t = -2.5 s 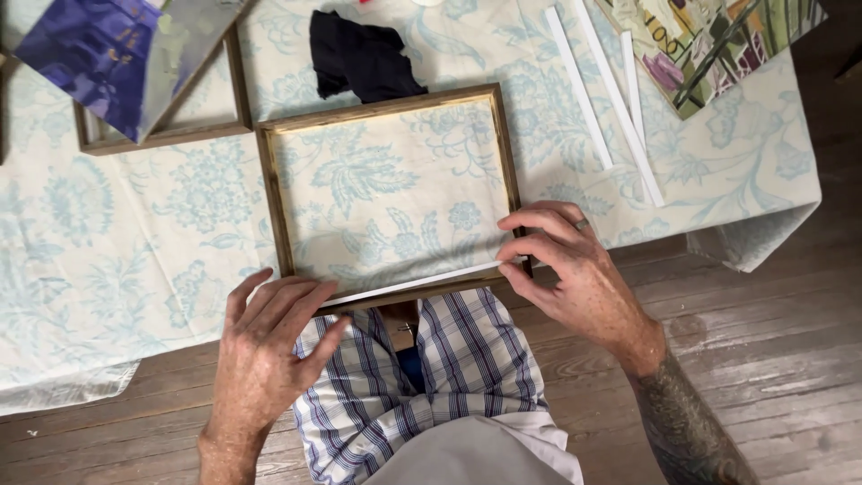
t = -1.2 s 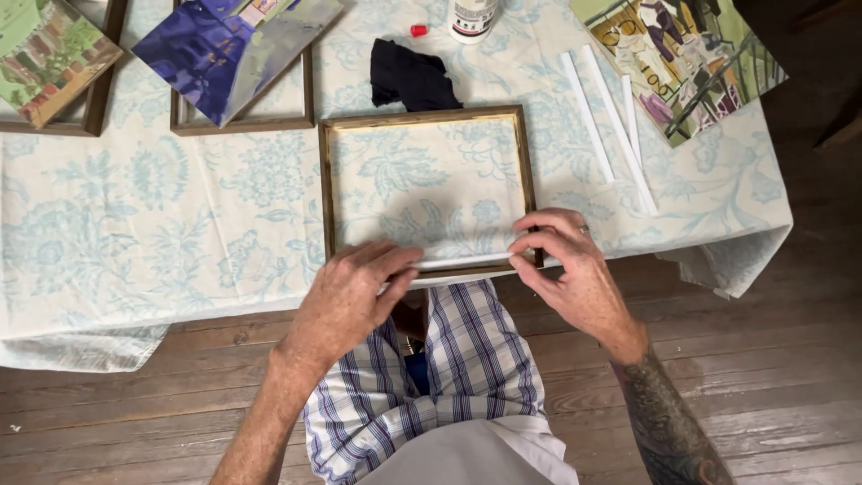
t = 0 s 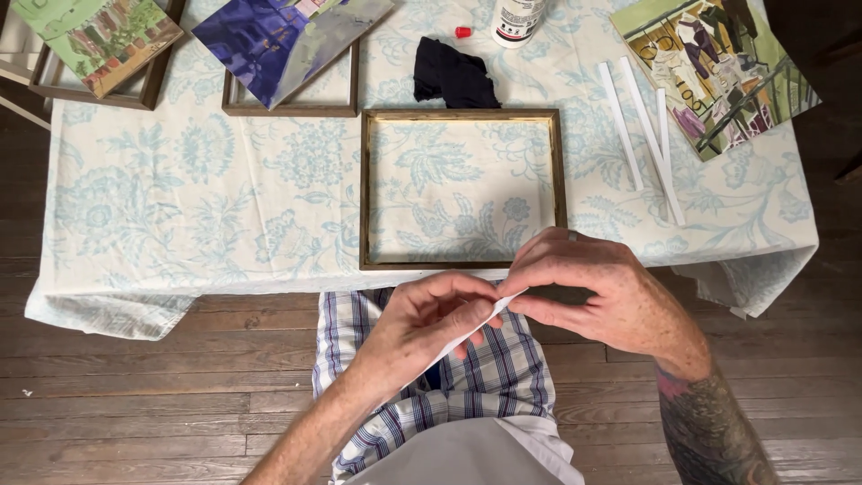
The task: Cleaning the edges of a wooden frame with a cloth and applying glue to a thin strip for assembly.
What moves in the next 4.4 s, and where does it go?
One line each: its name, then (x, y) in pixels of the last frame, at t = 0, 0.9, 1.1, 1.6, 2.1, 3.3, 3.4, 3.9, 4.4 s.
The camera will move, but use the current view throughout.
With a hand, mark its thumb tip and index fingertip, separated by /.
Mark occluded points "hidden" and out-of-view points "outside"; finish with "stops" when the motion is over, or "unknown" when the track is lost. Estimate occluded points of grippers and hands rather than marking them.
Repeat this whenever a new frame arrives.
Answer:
thin white strip: (444, 352) (429, 391) (429, 386) (426, 346) (425, 343) (423, 249) (423, 246) (423, 236) (421, 230)
white glue bottle with red nozzle: (517, 19) (517, 19) (517, 19) (517, 19) outside (562, 402) (551, 397) (558, 361) (531, 387)
left hand: (484, 313)/(498, 301) (483, 314)/(491, 303) (472, 308)/(479, 293) (432, 277)/(425, 280) (403, 259)/(403, 263) (374, 147)/(388, 134) (372, 143)/(386, 130) (369, 135)/(383, 123) (363, 132)/(380, 117)
right hand: (508, 307)/(501, 290) (499, 313)/(467, 283) (486, 309)/(452, 273) outside outside (752, 378)/(726, 204) (728, 362)/(717, 187) (716, 302)/(737, 212) (710, 308)/(722, 195)

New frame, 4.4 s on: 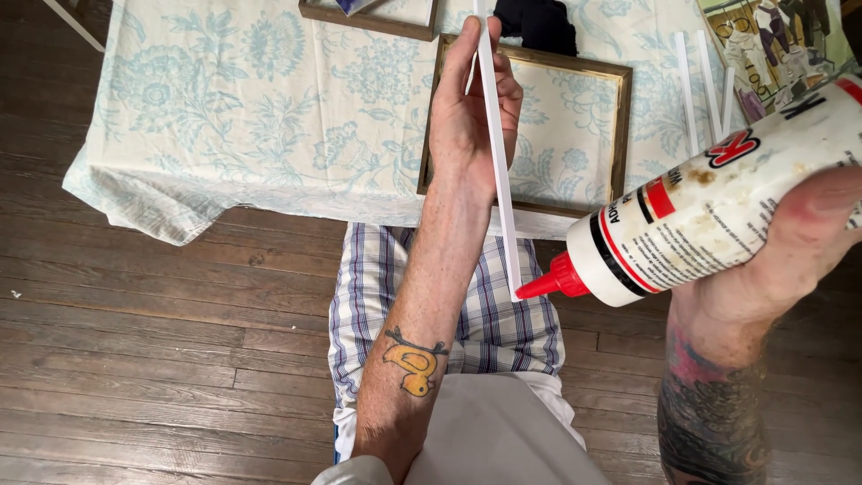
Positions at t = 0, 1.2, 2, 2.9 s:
thin white strip: (498, 148) (504, 156) (521, 180) (535, 199)
white glue bottle with red nozzle: (721, 201) (727, 171) (766, 81) (795, 27)
left hand: (473, 28)/(480, 25) (483, 35)/(490, 36) (506, 46)/(522, 42) (524, 62)/(543, 66)
right hand: (843, 198)/outside (835, 158)/outside outside outside

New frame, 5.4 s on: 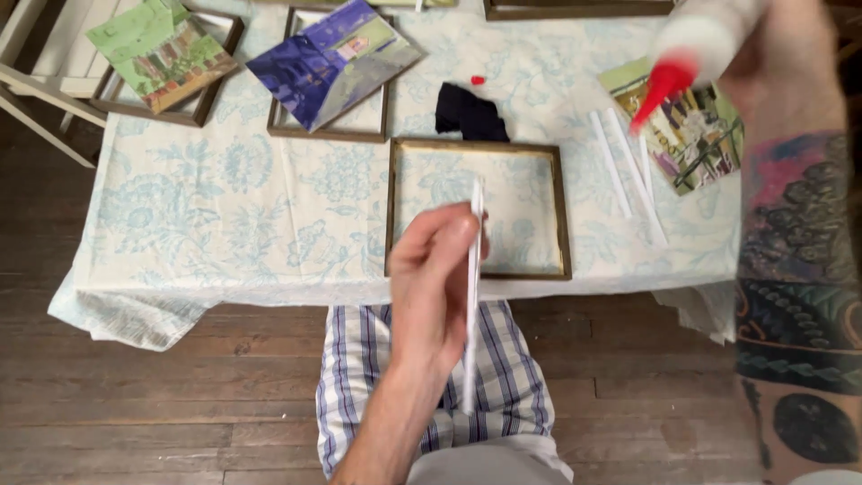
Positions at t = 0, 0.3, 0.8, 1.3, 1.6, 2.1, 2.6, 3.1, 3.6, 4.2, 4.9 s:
thin white strip: (473, 294) (433, 293) (360, 300) (421, 344) (444, 352) (468, 363) (473, 363) (477, 365) (475, 364) stops
white glue bottle with red nozzle: (714, 30) (628, 64) (587, 62) (567, 70) stops
left hand: (471, 230)/(469, 218) (498, 283)/(488, 280) (465, 323)/(465, 326) (423, 266)/(424, 254) (443, 273)/(455, 267) (471, 292)/(476, 294) (480, 293)/(490, 288) (484, 293)/(495, 292) (484, 287)/(492, 283) (486, 284)/(490, 282) (479, 279)/(489, 274)
right hand: outside (613, 87)/(614, 57) (592, 96)/(575, 73) (526, 120)/(505, 100) (507, 221)/(480, 206) (507, 267)/(486, 244) (508, 268)/(490, 255) (511, 267)/(491, 259) (514, 253)/(498, 238) (530, 267)/(517, 247) (538, 272)/(514, 256)

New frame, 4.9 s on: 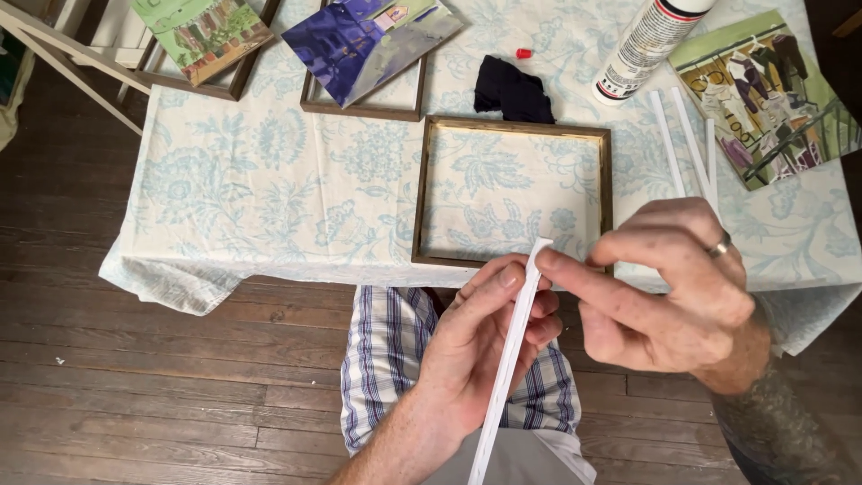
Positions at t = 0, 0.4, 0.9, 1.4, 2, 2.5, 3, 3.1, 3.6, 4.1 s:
thin white strip: (508, 364) (508, 364) (515, 359) (513, 362) (516, 360) (517, 361) (517, 364) (519, 364) (523, 360) (543, 360)
left hand: (520, 276)/(532, 271) (519, 279)/(532, 266) (520, 276)/(533, 256) (519, 277)/(534, 256) (518, 276)/(533, 256) (520, 274)/(531, 255) (520, 276)/(533, 256) (520, 276)/(533, 256) (521, 273)/(532, 255) (520, 277)/(524, 252)
right hand: (589, 274)/(563, 254) (583, 275)/(542, 259) (577, 289)/(548, 277) (589, 269)/(555, 257) (601, 251)/(571, 230) (590, 277)/(553, 264) (617, 260)/(590, 225) (602, 275)/(573, 264) (602, 291)/(567, 255) (602, 290)/(554, 280)

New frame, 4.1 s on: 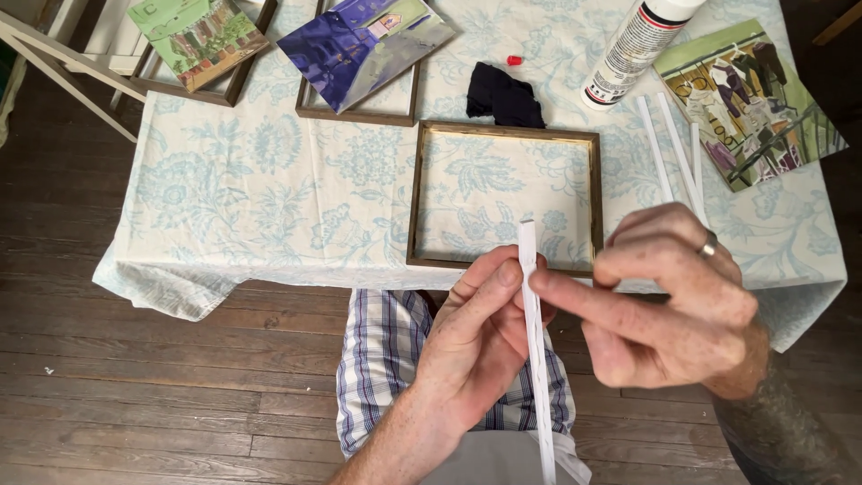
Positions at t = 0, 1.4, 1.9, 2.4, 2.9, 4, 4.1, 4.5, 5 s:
thin white strip: (537, 356) (570, 351) (569, 345) (538, 351) (540, 351) (535, 348) stops
left hand: (514, 275)/(517, 251) (517, 284)/(514, 257) (519, 281)/(514, 257) (514, 266)/(520, 245) (519, 264)/(525, 242) (512, 247)/(521, 233) (511, 244)/(520, 234) (508, 246)/(517, 233) (514, 251)/(521, 230)
right hand: (593, 286)/(547, 277) (596, 329)/(548, 278) (608, 338)/(554, 281) (615, 336)/(552, 271) (625, 341)/(557, 285) (620, 372)/(547, 320) (629, 394)/(540, 346) (624, 379)/(537, 321) (628, 320)/(544, 274)

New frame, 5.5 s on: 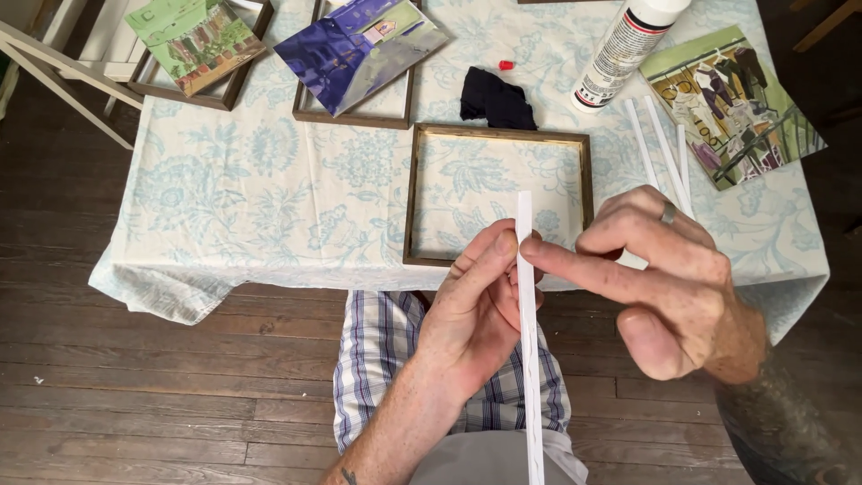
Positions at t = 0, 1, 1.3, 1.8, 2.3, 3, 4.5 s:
thin white strip: (529, 339) (518, 327) (518, 328) (517, 326) (516, 324) (517, 326) (474, 239)
left hand: (510, 247)/(513, 227) (492, 219)/(502, 208) (491, 221)/(500, 208) (491, 218)/(500, 204) (492, 217)/(503, 204) (492, 220)/(501, 203) (438, 208)/(434, 190)
right hand: (618, 304)/(549, 255) (615, 361)/(529, 306) (613, 366)/(538, 314) (604, 335)/(529, 285) (600, 327)/(533, 290) (594, 344)/(530, 299) (506, 321)/(571, 225)

